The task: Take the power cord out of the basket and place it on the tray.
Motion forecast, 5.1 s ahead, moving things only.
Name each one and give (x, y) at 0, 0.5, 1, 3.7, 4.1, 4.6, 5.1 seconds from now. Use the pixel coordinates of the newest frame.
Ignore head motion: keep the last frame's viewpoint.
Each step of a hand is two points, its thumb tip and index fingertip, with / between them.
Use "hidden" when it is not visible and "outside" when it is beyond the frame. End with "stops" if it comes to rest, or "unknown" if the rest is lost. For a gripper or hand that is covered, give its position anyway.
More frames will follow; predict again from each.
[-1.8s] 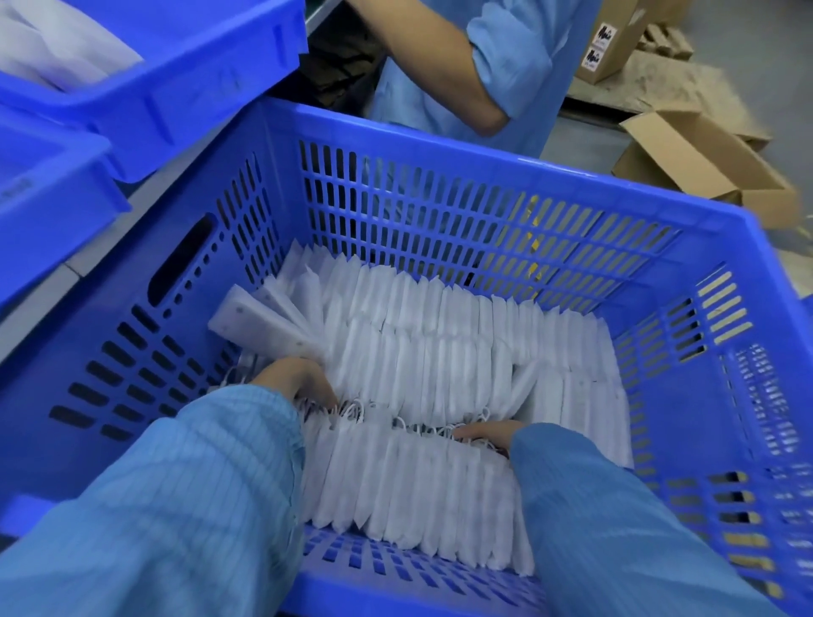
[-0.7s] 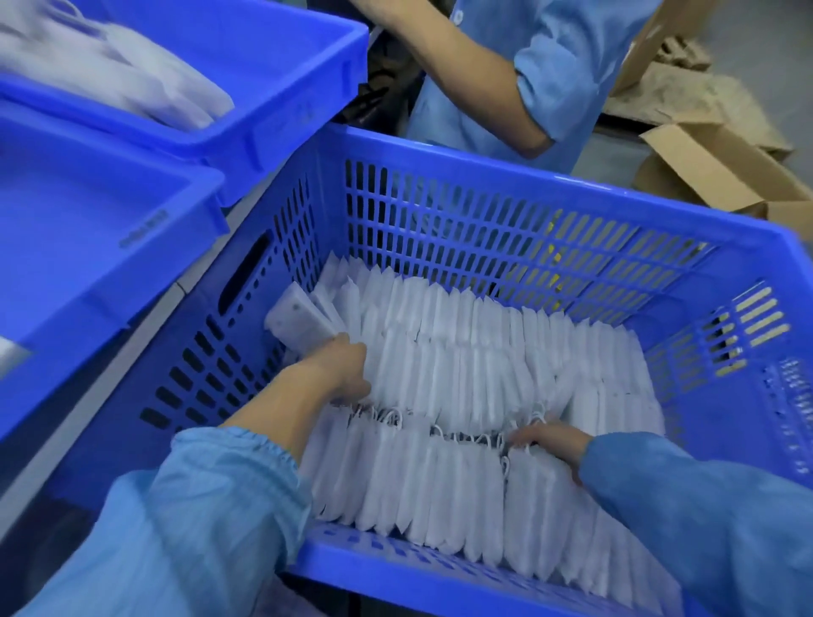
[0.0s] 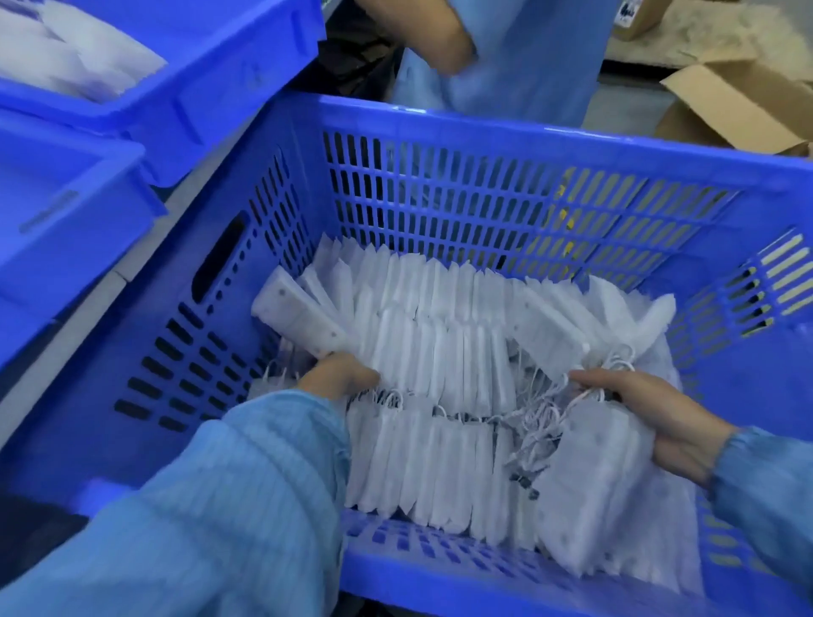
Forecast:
bunch of white wrapped power cords: (508, 413) (513, 401) (504, 389) outside outside outside outside
left hand: (381, 378)/(349, 368) (385, 391)/(351, 373) (380, 399)/(347, 383) outside outside unknown
right hand: (565, 376)/(569, 390) (564, 344)/(565, 358) (563, 332)/(551, 350) unknown

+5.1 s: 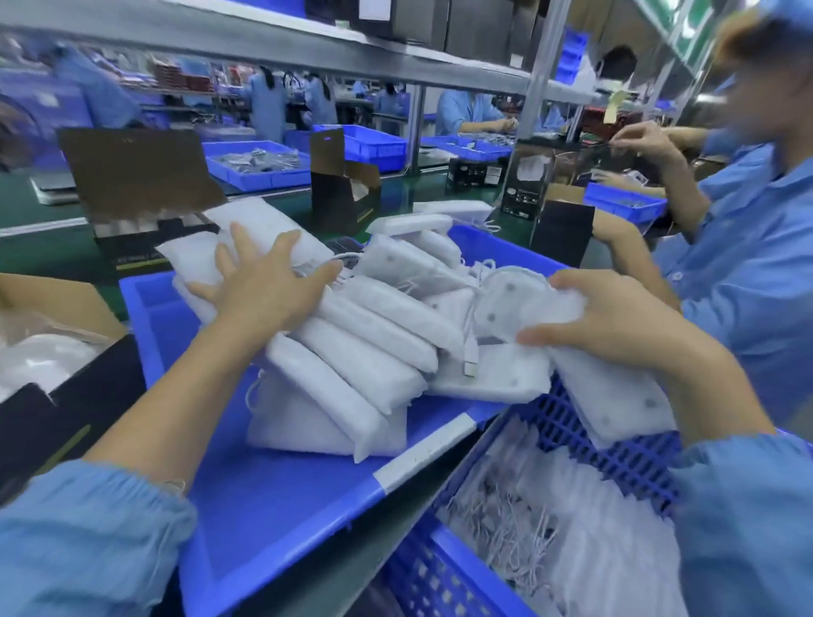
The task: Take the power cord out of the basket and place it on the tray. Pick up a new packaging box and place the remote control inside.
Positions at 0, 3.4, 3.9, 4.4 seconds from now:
bunch of white wrapped power cords: (337, 324) (161, 321) stops
black LED puck light box: (51, 388) outside outside (8, 448)
left hand: (338, 260)/(294, 232) outside outside outside

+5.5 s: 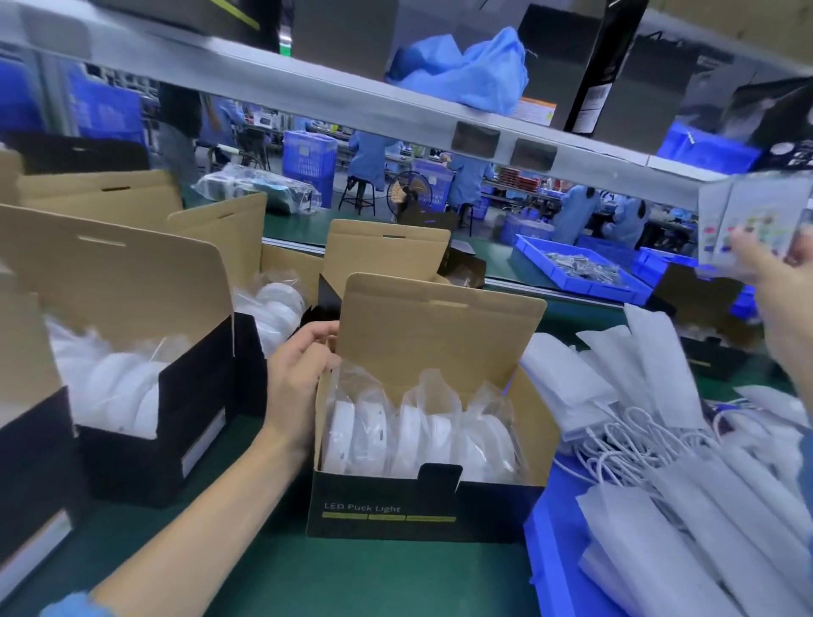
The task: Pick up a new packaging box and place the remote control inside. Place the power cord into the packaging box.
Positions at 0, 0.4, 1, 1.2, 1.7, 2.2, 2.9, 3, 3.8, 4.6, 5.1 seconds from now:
small remote control with colored buttons: (727, 225) (390, 364) (366, 382) (363, 390) (371, 395) hidden hidden hidden hidden hidden hidden
small remote control with colored buttons: (762, 223) (404, 361) (385, 375) (383, 383) (455, 386) (452, 399) hidden hidden hidden hidden hidden
white wrapped power cord with hub: (561, 373) (561, 373) (561, 373) (561, 373) (561, 373) (561, 373) (561, 373) (545, 369) (604, 133) (501, 378) (440, 382)
left hand: (336, 360)/(359, 336) (342, 356)/(365, 339) (344, 354)/(367, 340) (347, 355)/(367, 345) (346, 356)/(368, 348) (347, 354)/(371, 349) (340, 345)/(364, 341) (341, 346)/(365, 339) (323, 321)/(321, 306) (394, 379)/(395, 389) (372, 318)/(369, 330)
right hand: (731, 227)/(734, 243) (408, 363)/(407, 341) (388, 366)/(381, 366) (381, 386)/(386, 388) (473, 370)/(453, 365) (486, 381)/(470, 390) (557, 332)/(569, 311) (533, 394)/(543, 365) (621, 133)/(636, 91) (528, 397)/(514, 343) (465, 405)/(438, 366)

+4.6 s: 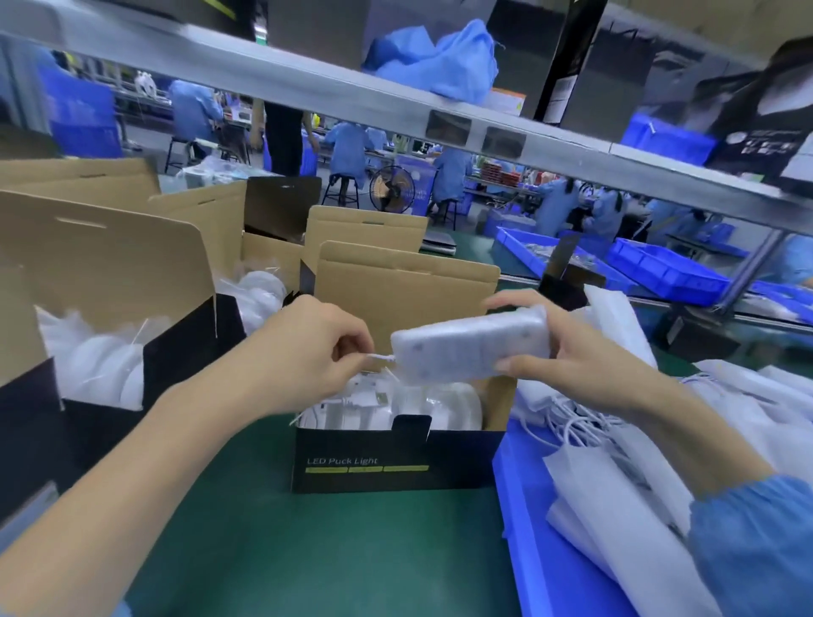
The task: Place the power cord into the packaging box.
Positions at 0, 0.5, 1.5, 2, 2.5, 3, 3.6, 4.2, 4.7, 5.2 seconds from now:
white wrapped power cord with hub: (470, 346) (413, 349) (416, 404) (404, 407) (442, 419) (438, 417) (403, 409) (397, 418) stops
left hand: (372, 353)/(373, 363) (349, 293)/(346, 304) (341, 320)/(359, 335) (360, 359)/(392, 354) (413, 402)/(418, 408) (375, 440)/(380, 441) (368, 464)/(364, 437) (335, 404)/(316, 302) (358, 384)/(391, 329) (368, 355)/(339, 306)
right hand: (497, 366)/(483, 315) (439, 374)/(413, 339) (461, 407)/(410, 381) (464, 409)/(421, 418) (469, 432)/(448, 419) (480, 420)/(471, 414) (435, 406)/(448, 424) (453, 387)/(487, 308) (448, 383)/(434, 375) (489, 296)/(455, 317)

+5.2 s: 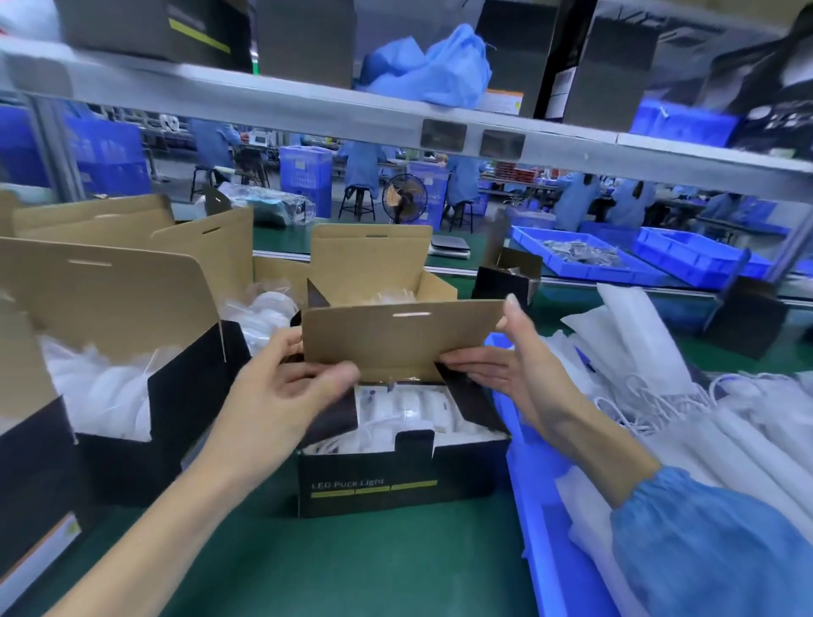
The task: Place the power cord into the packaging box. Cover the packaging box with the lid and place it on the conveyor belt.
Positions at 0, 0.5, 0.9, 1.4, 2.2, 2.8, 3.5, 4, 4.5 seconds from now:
black LED puck light box: (404, 426) (397, 439) (402, 438) (406, 432) (390, 404) (392, 414) (381, 421) (374, 423) (374, 421)
left hand: (366, 373)/(338, 323) (330, 375)/(339, 372) (331, 384)/(347, 362) (349, 412)/(352, 386) (368, 418)/(385, 392) (368, 417)/(371, 406) (363, 441)/(370, 397) (361, 437)/(374, 397) (360, 435)/(373, 397)
right hand: (492, 302)/(461, 325) (503, 353)/(477, 365) (476, 357)/(454, 356) (453, 405)/(442, 375) (425, 436)/(403, 373) (422, 423)/(409, 407) (394, 439)/(408, 425) (408, 425)/(408, 410) (407, 419)/(416, 427)

